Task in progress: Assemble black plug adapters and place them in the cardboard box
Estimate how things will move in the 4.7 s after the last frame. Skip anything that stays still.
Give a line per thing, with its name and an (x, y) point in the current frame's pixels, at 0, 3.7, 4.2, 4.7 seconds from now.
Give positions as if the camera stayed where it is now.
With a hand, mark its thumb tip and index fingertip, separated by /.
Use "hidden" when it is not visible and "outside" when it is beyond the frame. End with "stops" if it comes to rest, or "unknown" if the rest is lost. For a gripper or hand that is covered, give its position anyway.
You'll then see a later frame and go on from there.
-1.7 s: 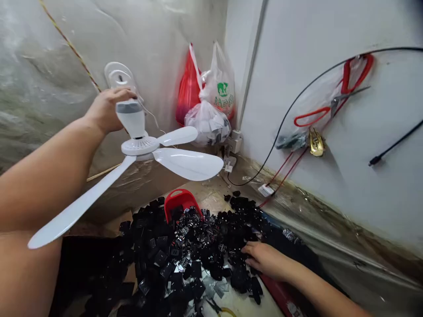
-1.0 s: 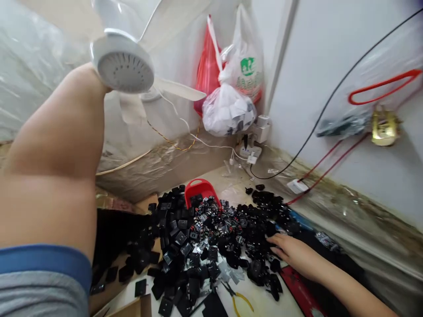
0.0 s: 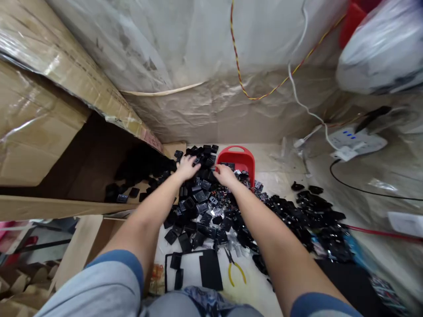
left hand: (199, 164)/(194, 158) outside outside outside/(226, 298)

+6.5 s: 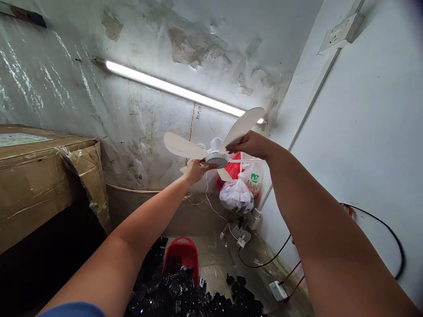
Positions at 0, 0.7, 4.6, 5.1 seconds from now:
right hand: (226, 150)/(225, 148) (238, 150)/(243, 143) unknown

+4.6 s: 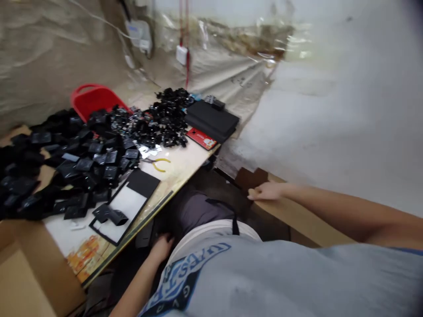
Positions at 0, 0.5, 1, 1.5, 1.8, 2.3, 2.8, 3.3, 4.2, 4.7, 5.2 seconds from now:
black plug adapter housing: (118, 217) (118, 217) (118, 217) (118, 217) (118, 217) (118, 217) (115, 219) (101, 207) (104, 190) (103, 189) (113, 184)
small silver metal plate: hidden hidden hidden hidden hidden hidden hidden (140, 155) (94, 169) hidden hidden

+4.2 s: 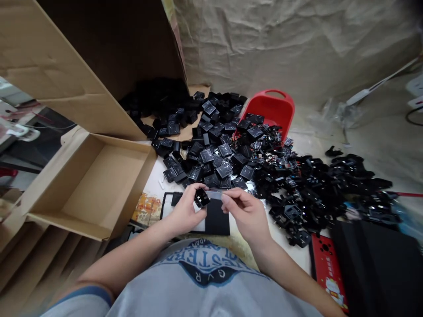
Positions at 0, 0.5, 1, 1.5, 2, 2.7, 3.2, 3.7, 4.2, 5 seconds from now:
black plug adapter housing: (201, 199) (203, 206) (211, 212) (215, 201) (199, 198) (189, 203) (177, 215) (181, 210) (180, 210) (187, 212)
small circuit board: hidden hidden hidden hidden (246, 169) (206, 198) (189, 212) (192, 207) (191, 206) (200, 204)
left hand: (203, 207)/(207, 188) (204, 213)/(211, 196) (213, 218)/(222, 205) (218, 205)/(224, 191) (207, 201)/(209, 199) (205, 208)/(206, 200) (188, 217)/(191, 212) (191, 214)/(192, 208) (191, 214)/(192, 211) (200, 213)/(201, 208)
right hand: (224, 196)/(222, 197) (214, 208)/(208, 212) (217, 213)/(219, 211) (256, 154)/(251, 148) (251, 168)/(246, 163) (207, 202)/(210, 199) (217, 203)/(209, 203) (220, 202)/(211, 198) (216, 202)/(213, 201) (203, 207)/(204, 206)

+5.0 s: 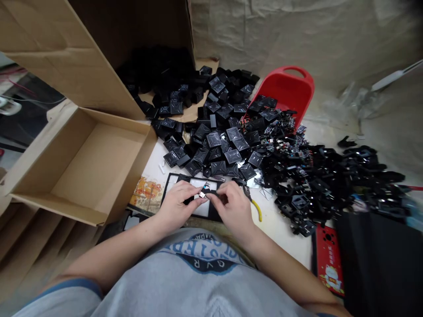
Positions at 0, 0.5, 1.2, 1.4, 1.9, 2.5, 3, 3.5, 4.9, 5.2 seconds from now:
black plug adapter housing: (190, 199) (193, 195) (198, 195) (200, 194) (202, 195) (209, 205) (213, 191) (212, 197) (207, 197) (207, 198)
small circuit board: (206, 190) (208, 190) (215, 191) (212, 189) (209, 190) hidden hidden hidden hidden hidden
left hand: (206, 199)/(207, 194) (207, 198)/(211, 193) (204, 203)/(203, 184) (203, 205)/(209, 183) (204, 202)/(207, 184) (208, 207)/(218, 194) (219, 198)/(222, 185) (217, 203)/(221, 189) (212, 205)/(218, 186) (207, 206)/(216, 187)
right hand: (210, 193)/(209, 193) (218, 187)/(213, 187) (224, 187)/(226, 194) (222, 185)/(224, 193) (214, 188)/(215, 196) (215, 202)/(209, 183) (264, 189)/(257, 193) (247, 185)/(247, 182) (224, 187)/(214, 184) (222, 198)/(208, 184)

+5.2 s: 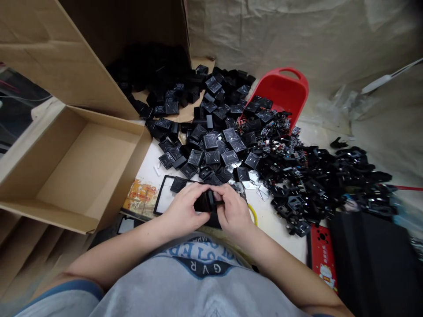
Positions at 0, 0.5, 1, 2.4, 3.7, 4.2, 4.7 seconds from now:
black plug adapter housing: (204, 202) (208, 211) (206, 213) (71, 121) hidden (90, 115) (90, 115)
black adapter cover: (214, 198) (216, 207) (214, 210) hidden hidden hidden hidden
left hand: (204, 210)/(213, 190) (201, 217)/(214, 186) (199, 218)/(212, 185) (71, 107)/(44, 91) unknown
right hand: (220, 201)/(205, 188) (218, 214)/(207, 196) (216, 213)/(204, 199) (202, 180)/(198, 174) (207, 196)/(202, 191) (269, 141)/(263, 140) (279, 141)/(286, 138)

